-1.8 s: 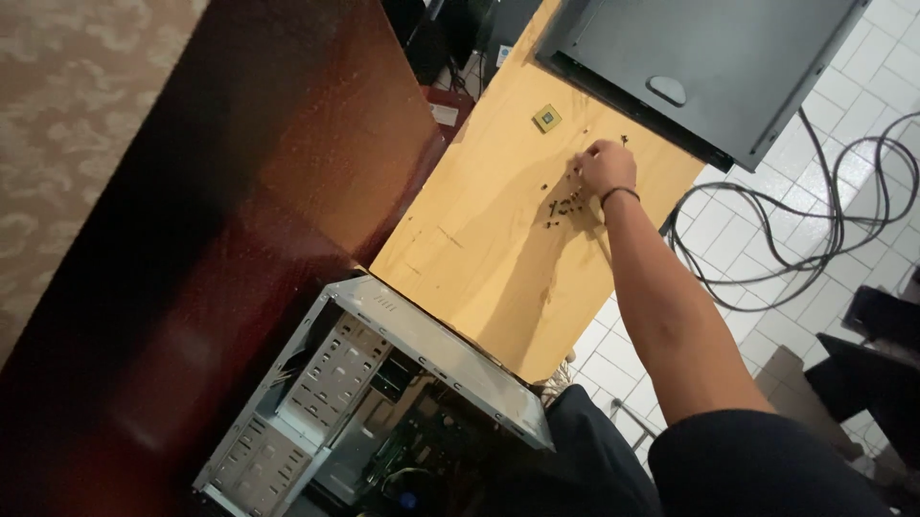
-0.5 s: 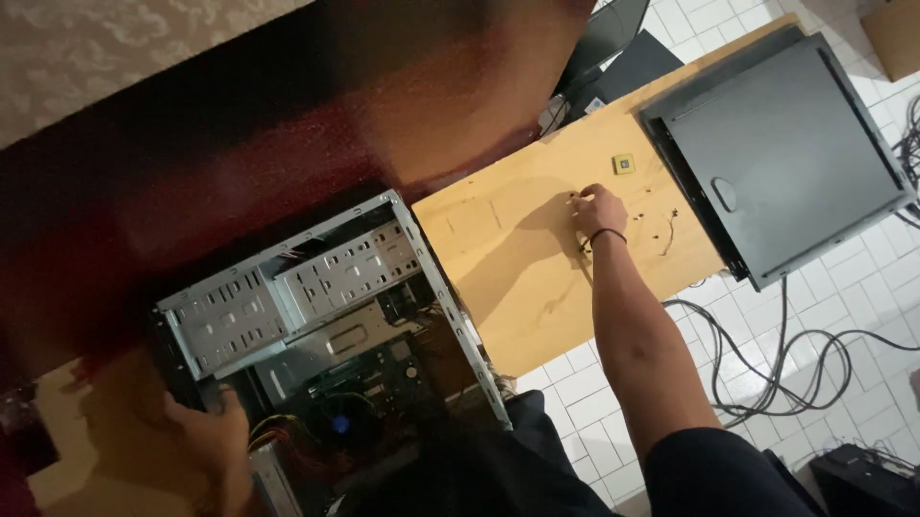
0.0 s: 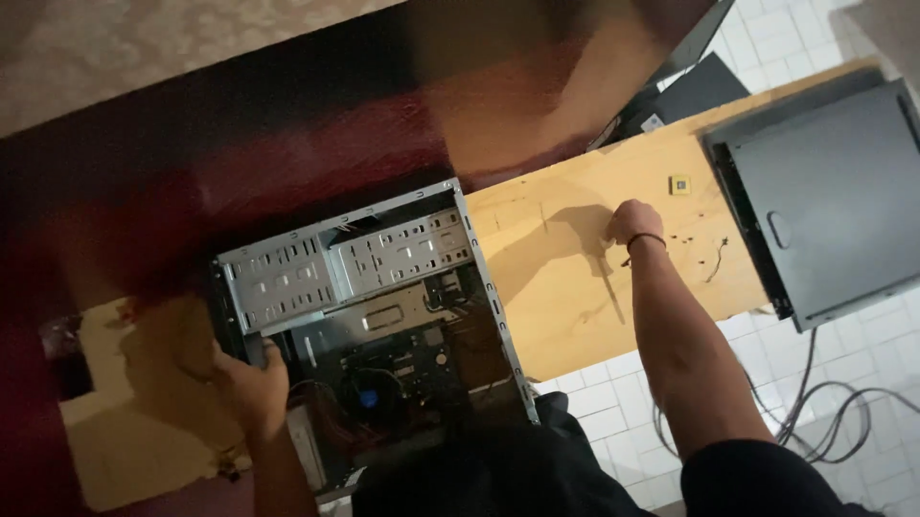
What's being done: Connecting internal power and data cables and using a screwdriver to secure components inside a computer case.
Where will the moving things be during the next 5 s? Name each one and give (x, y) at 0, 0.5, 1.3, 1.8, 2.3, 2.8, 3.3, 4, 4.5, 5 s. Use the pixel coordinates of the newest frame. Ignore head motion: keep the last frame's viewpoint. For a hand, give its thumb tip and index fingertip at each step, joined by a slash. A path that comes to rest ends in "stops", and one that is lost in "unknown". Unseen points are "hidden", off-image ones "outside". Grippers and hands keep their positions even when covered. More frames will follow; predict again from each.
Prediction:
black-handled screwdriver: (628, 256) (689, 262) (575, 364) (490, 415) (566, 415) (517, 472) (490, 433) (488, 330) (449, 258) (436, 256)
left hand: (265, 340)/(207, 339) (264, 345)/(209, 344) (335, 358)/(333, 350) (463, 413)/(474, 400) (444, 404)/(448, 409) (428, 394)/(437, 394) (392, 378)/(409, 380) (381, 372)/(347, 341) (315, 383)/(311, 377) (327, 385)/(321, 381)
right hand: (614, 235)/(618, 233) (696, 197)/(688, 192) (583, 372)/(566, 363) (479, 421)/(471, 416) (559, 374)/(567, 371) (649, 452)/(604, 467) (482, 437)/(489, 397) (509, 307)/(525, 300) (444, 238)/(460, 222) (429, 238)/(445, 223)

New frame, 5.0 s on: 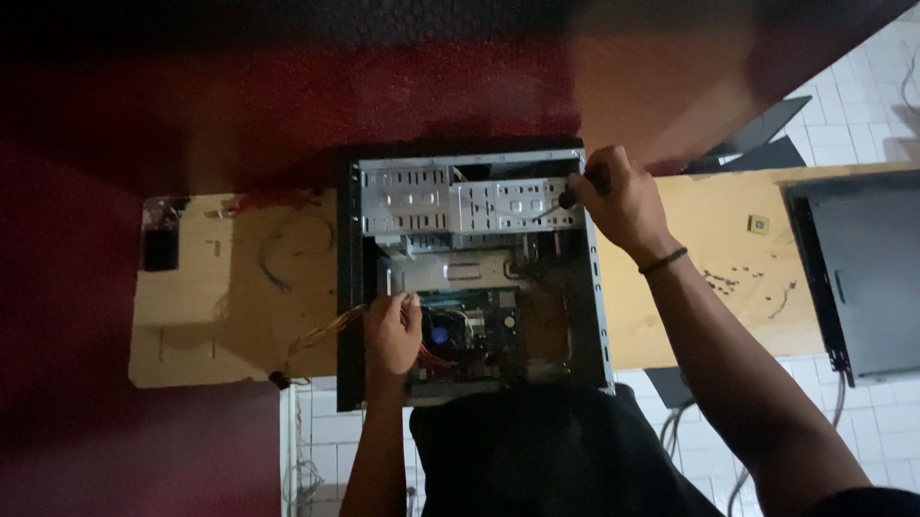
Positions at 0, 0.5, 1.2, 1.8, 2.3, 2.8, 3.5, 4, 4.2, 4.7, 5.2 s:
black-handled screwdriver: (572, 197) (563, 200) (549, 196) (561, 191) (557, 192) (555, 194) (550, 205) (558, 199) (563, 194) (560, 193) (530, 195)
right hand: (572, 178)/(591, 167) (563, 186)/(567, 166) (529, 182)/(539, 141) (539, 161)/(580, 141) (546, 163)/(580, 143) (540, 164)/(575, 149) (547, 171)/(548, 165) (555, 176)/(565, 138) (561, 166)/(597, 145) (566, 167)/(577, 130) (534, 179)/(545, 157)

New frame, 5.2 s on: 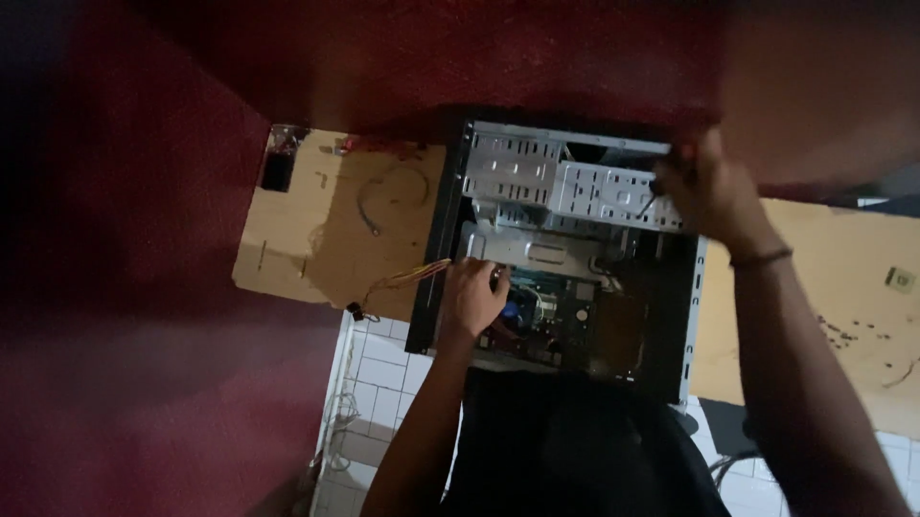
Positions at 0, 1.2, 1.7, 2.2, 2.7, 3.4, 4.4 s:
black-handled screwdriver: (660, 185) (681, 190) (694, 193) (710, 198) (724, 308) (697, 335) (697, 335)
right hand: (665, 171)/(684, 149) (682, 169)/(697, 149) (703, 174)/(740, 151) (725, 174)/(764, 157) (717, 332)/(726, 325) (591, 288)/(593, 294) (599, 306)/(604, 307)

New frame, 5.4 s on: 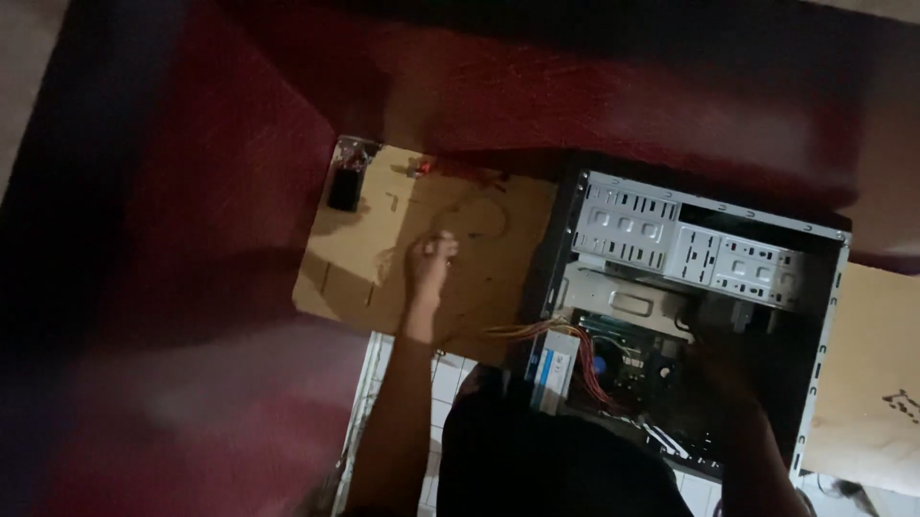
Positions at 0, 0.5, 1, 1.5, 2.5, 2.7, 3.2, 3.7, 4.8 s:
bunch of coiled red SATA cables: (457, 171) (457, 171) (439, 175) (633, 279) (727, 377) (699, 357) (655, 315) (617, 266) (595, 259)
single coiled red SATA cable: hidden hidden hidden hidden (810, 451) (805, 430) outside (776, 513) (689, 439)
left hand: (449, 239)/(448, 238) (442, 188)/(441, 167) (437, 184)/(434, 179) (611, 288)/(606, 286) (686, 337)/(684, 336) (658, 324)/(667, 325) (603, 263)/(613, 265) (606, 257)/(604, 276) (586, 254)/(580, 267)
right hand: (682, 347)/(690, 341) (694, 351)/(685, 361) (649, 329)/(649, 339) (659, 305)/(653, 273) (869, 423)/(872, 397) (896, 413)/(901, 393) outside (859, 445)/(843, 425) (731, 345)/(731, 345)

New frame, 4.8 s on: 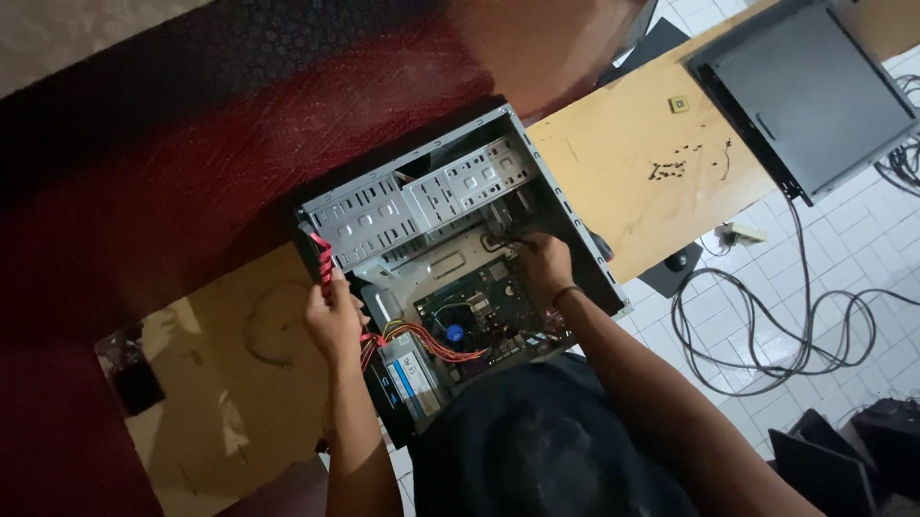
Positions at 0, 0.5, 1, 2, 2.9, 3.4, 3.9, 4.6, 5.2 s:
bunch of coiled red SATA cables: (328, 277) (326, 278) (328, 272) (326, 280) (320, 287) (393, 278) (223, 449) (269, 392) (251, 386)
single coiled red SATA cable: (543, 337) (535, 327) (541, 318) (538, 326) (543, 327) hidden hidden hidden hidden
left hand: (337, 274)/(347, 287) (336, 277)/(346, 289) (338, 273)/(345, 287) (334, 279)/(343, 292) (327, 281)/(338, 290) (421, 258)/(427, 259) (231, 420)/(219, 440) (265, 392)/(256, 388) (276, 368)/(240, 381)
right hand: (509, 247)/(515, 246) (525, 237)/(525, 227) (526, 238)/(526, 233) (514, 246)/(509, 250) (516, 245)/(508, 245) (403, 231)/(399, 218) (482, 332)/(476, 332) (349, 400)/(357, 389) (355, 411)/(385, 396)

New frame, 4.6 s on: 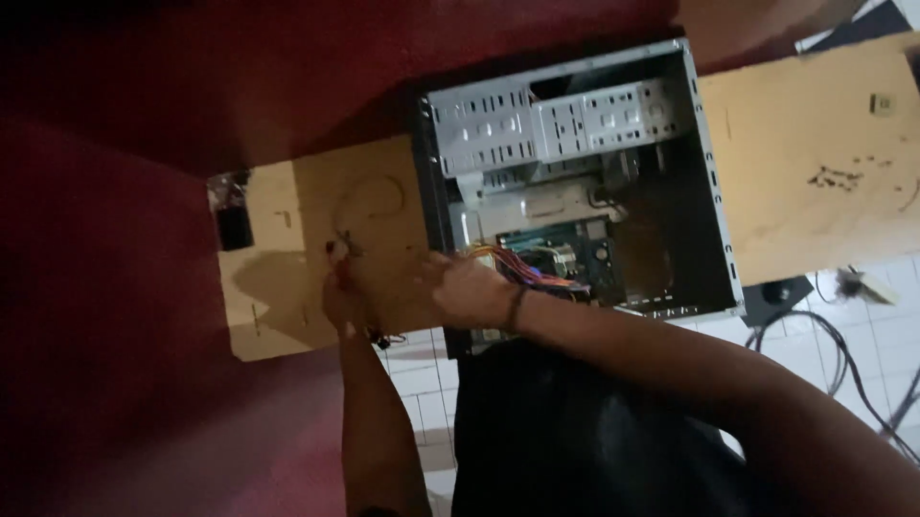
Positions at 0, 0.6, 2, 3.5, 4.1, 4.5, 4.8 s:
multicolored power cable bundle with black connectors: (482, 256) (472, 254) (612, 217) (618, 272) (535, 257) (521, 253) (517, 251)
left hand: (340, 273)/(332, 267) (356, 255)/(320, 256) (632, 247)/(654, 222) (628, 294)/(632, 248) (548, 306)/(551, 302) (520, 293)/(522, 288) (509, 302)/(513, 293)
right hand: (423, 303)/(433, 295) (426, 314)/(455, 312) (636, 253)/(626, 247) (726, 199)/(696, 189) (626, 214)/(617, 204) (608, 206)/(598, 220) (605, 201)/(592, 212)

